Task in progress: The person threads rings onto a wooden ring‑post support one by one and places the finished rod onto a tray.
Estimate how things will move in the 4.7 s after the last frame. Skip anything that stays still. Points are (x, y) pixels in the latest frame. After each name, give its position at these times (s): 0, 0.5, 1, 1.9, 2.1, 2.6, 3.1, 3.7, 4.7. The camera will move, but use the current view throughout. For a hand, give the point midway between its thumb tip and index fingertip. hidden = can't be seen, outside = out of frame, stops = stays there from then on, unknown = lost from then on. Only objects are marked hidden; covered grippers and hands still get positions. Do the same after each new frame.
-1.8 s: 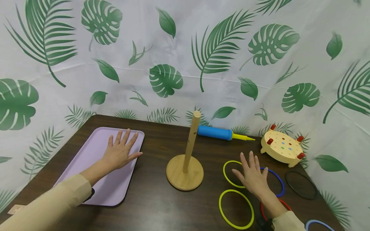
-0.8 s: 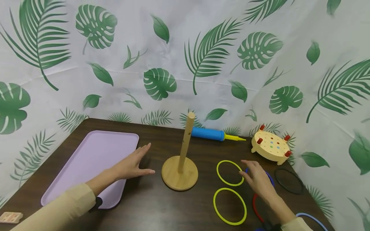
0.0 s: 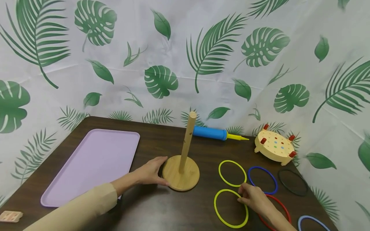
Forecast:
yellow plastic ring: (231, 209) (227, 208) (224, 184) (200, 127) (193, 130) (187, 151) (184, 167) (183, 170) (183, 171)
right hand: (239, 198) (238, 197) (235, 175) (212, 123) (206, 125) (200, 146) (196, 160) (196, 162) (206, 159)

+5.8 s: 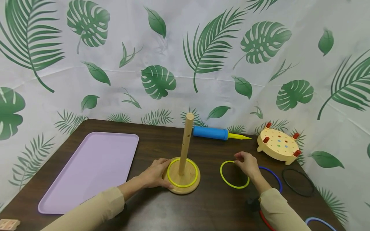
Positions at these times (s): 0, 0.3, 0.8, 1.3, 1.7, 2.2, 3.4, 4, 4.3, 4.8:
yellow plastic ring: (235, 175) (235, 174) (229, 175) (226, 169) (226, 154) (223, 136) (187, 146) (184, 170) stops
right hand: (237, 159) (236, 161) (235, 164) (237, 160) (238, 147) (233, 129) (199, 137) (196, 161) stops

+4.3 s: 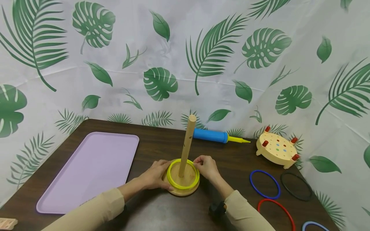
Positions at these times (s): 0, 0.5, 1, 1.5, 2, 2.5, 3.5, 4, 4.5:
right hand: (196, 164) (195, 164) (195, 165) (197, 164) (218, 175) (252, 219) outside outside (250, 212)

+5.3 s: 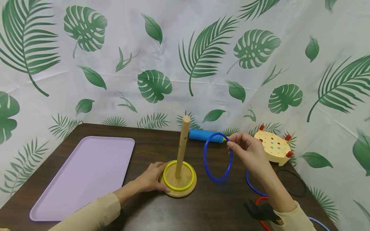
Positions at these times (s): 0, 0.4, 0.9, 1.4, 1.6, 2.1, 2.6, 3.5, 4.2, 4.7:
dark blue plastic ring: (218, 157) (200, 134) (186, 136) (181, 169) (181, 172) stops
right hand: (230, 142) (214, 123) (199, 127) (194, 158) (192, 161) (190, 162) (190, 163) (197, 163) (239, 170) (270, 185)

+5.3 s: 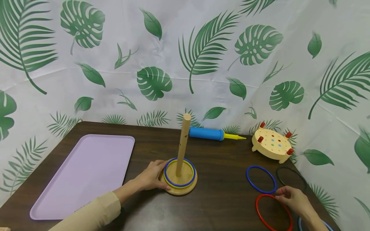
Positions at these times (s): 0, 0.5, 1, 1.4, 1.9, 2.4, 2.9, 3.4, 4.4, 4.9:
red plastic ring: (274, 213) (270, 212) (259, 207) (247, 185) (231, 153) (209, 134) (190, 130) (185, 160) (181, 171) (181, 171)
right hand: (277, 196) (276, 200) (265, 193) (255, 172) (241, 140) (219, 121) (201, 118) (194, 148) (190, 159) (190, 159)

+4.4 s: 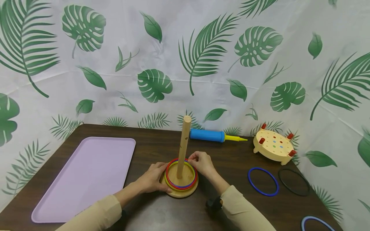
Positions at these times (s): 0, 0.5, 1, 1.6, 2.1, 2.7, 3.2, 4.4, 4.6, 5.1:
dark blue plastic ring: (263, 182) (263, 182) (263, 182) (263, 182) (263, 182) (263, 182) (263, 182) (260, 183) (260, 182) (255, 180)
right hand: (191, 161) (191, 161) (192, 161) (223, 159) (260, 163) (268, 167) (270, 168) (269, 173) (269, 174) (266, 171)

